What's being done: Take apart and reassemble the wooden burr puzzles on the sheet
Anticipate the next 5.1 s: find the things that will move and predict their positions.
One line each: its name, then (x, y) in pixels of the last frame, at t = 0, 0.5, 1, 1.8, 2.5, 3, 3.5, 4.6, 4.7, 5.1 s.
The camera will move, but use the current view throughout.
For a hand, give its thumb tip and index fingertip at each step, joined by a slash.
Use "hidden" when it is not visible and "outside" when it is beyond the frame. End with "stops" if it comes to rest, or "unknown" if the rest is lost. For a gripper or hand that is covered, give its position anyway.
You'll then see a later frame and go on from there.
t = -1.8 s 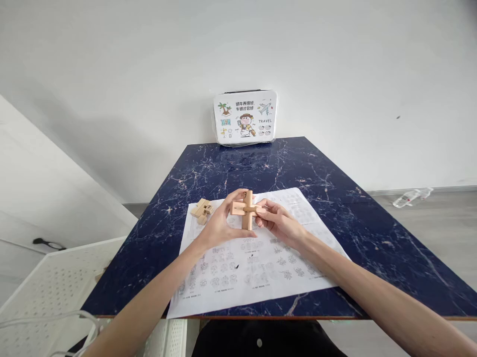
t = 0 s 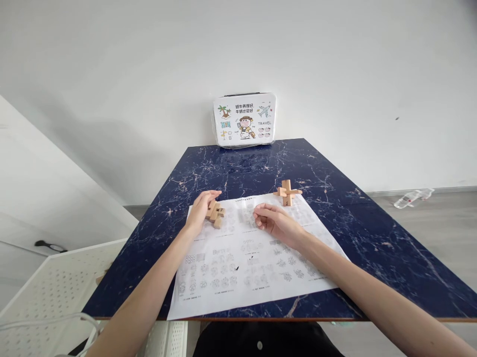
small pale wooden burr puzzle: (215, 213) (230, 219) (234, 221) (238, 210) (246, 200) (250, 195) (244, 204) (224, 195) (219, 193) (238, 206)
left hand: (212, 194)/(219, 195) (230, 233)/(237, 203) (236, 237)/(243, 212) (236, 216)/(232, 213) (236, 200)/(235, 219) (240, 204)/(248, 206) (249, 210)/(253, 215) (226, 194)/(227, 204) (222, 192)/(223, 199) (240, 205)/(244, 212)
right hand: (254, 209)/(258, 214) (241, 240)/(235, 216) (249, 223)/(246, 219) (256, 204)/(257, 205) (260, 199)/(256, 204) (262, 200)/(264, 196) (253, 212)/(253, 212) (252, 218)/(243, 213) (252, 219)/(244, 215) (243, 229)/(239, 215)

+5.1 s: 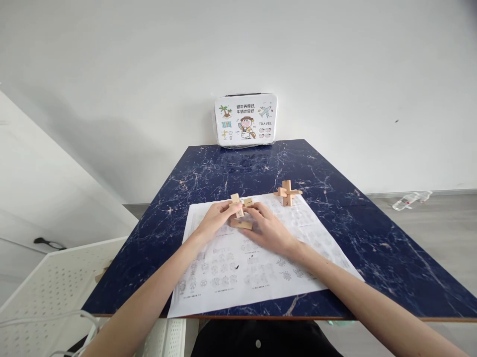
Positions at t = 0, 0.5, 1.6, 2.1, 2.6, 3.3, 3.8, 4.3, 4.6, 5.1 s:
small pale wooden burr puzzle: (239, 205) (227, 195) (247, 213) (248, 211) (248, 210) (247, 213) (248, 214) (246, 214) (246, 215) (250, 211)
left hand: (241, 204)/(245, 211) (230, 193)/(227, 202) (248, 213)/(251, 204) (245, 211)/(249, 199) (245, 213)/(248, 198) (255, 228)/(251, 198) (254, 230)/(253, 204) (252, 228)/(252, 203) (253, 233)/(254, 205) (252, 225)/(249, 195)
right hand: (244, 229)/(240, 215) (254, 205)/(253, 210) (254, 203)/(253, 223) (254, 208)/(250, 218) (253, 213)/(249, 216) (255, 209)/(254, 221) (252, 213)/(253, 224) unknown

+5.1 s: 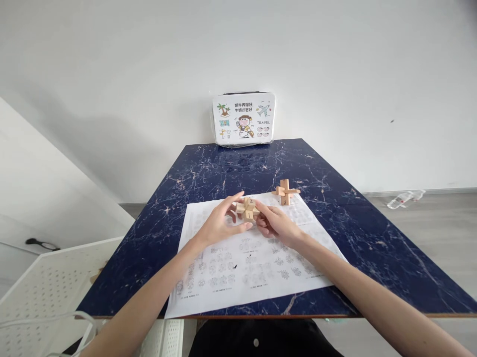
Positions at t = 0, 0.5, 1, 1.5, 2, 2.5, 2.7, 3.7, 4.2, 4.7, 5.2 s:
small pale wooden burr puzzle: (248, 210) (269, 192) stops
left hand: (250, 224)/(247, 194) (243, 222)/(244, 221) (241, 227)/(241, 232) (239, 227)/(240, 232) (241, 227)/(240, 231) (245, 227)/(243, 230) (244, 228)/(243, 232) (238, 228)/(241, 231) (239, 228)/(244, 230) stops
right hand: (254, 201)/(259, 220) (249, 211)/(252, 219) (246, 215)/(252, 226) (246, 215)/(253, 225) (246, 215)/(252, 226) (244, 218)/(252, 229) (243, 222)/(251, 231) (247, 209)/(256, 221) (257, 205)/(260, 214) (282, 184)/(281, 191) (290, 184)/(289, 188)

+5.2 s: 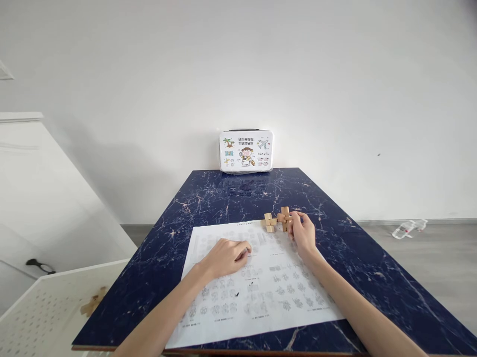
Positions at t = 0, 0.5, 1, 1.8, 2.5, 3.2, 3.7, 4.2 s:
large wooden cross burr puzzle: (285, 219) (284, 219) (276, 215) (247, 239) (245, 237) (244, 237) (246, 240) (245, 240)
left hand: (244, 253)/(250, 256) (244, 253)/(250, 256) (244, 244)/(246, 242) (255, 259)/(248, 221) (253, 257)/(246, 227) (252, 254)/(243, 224) (254, 259)/(247, 227) (254, 258)/(248, 230)
right hand: (291, 212)/(291, 215) (290, 215)/(292, 216) (283, 216)/(283, 215) (256, 236)/(254, 235) (253, 238)/(250, 235) (255, 239)/(252, 231) (255, 241)/(251, 242) (255, 241)/(251, 242)

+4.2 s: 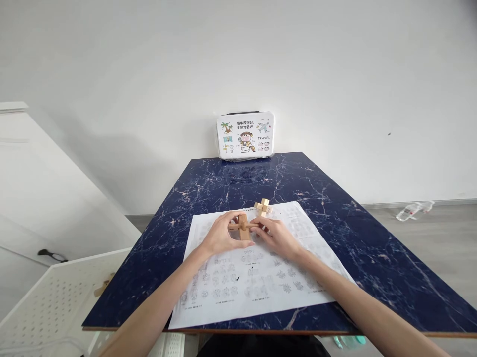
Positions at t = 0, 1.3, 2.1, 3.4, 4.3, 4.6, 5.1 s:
large wooden cross burr puzzle: (243, 227) (244, 227) (250, 229) (250, 220) (235, 211) (227, 201) (247, 215)
slotted wooden puzzle slat: hidden hidden hidden hidden (256, 215) (249, 227) (253, 232)
left hand: (253, 244)/(247, 217) (251, 244)/(248, 215) (249, 225)/(256, 234) (233, 205)/(254, 213) (229, 203)/(234, 210) (223, 203)/(223, 205) (240, 214)/(245, 217)
right hand: (254, 228)/(250, 229) (254, 228)/(254, 228) (254, 222)/(261, 233) (255, 224)/(254, 224) (260, 220)/(261, 233) (255, 220)/(263, 234) (254, 224)/(253, 229)

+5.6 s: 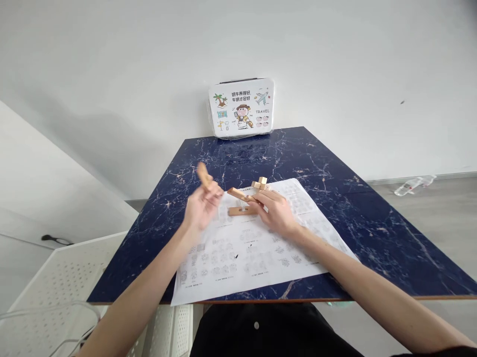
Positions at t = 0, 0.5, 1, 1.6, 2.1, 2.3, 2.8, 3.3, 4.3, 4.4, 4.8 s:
large wooden cross burr puzzle: (241, 195) (245, 201) (246, 211) (224, 202) (205, 200) stops
small pale wooden burr puzzle: (260, 184) (260, 184) (260, 184) (260, 184) (260, 184) (260, 184) (260, 184) (258, 185) (241, 197) (242, 199) (241, 202)
slotted wooden puzzle slat: (206, 178) (245, 217) (248, 222) hidden hidden hidden hidden hidden hidden hidden hidden
left hand: (211, 182)/(208, 181) (239, 209)/(241, 211) (242, 211)/(241, 207) (236, 207)/(229, 195) (233, 208)/(238, 207) (241, 221)/(245, 224) (240, 219)/(246, 223) (240, 218)/(244, 221) (246, 207)/(242, 191) (248, 211)/(242, 191) (248, 214)/(244, 197)
right hand: (252, 200)/(251, 206) (253, 199)/(255, 204) (253, 202)/(249, 203) (255, 201)/(252, 199) (254, 203)/(250, 204) (253, 204)/(249, 205) (258, 196)/(258, 185) (261, 191)/(261, 186) (249, 202)/(246, 194) (250, 198)/(249, 195) (250, 201)/(250, 203)

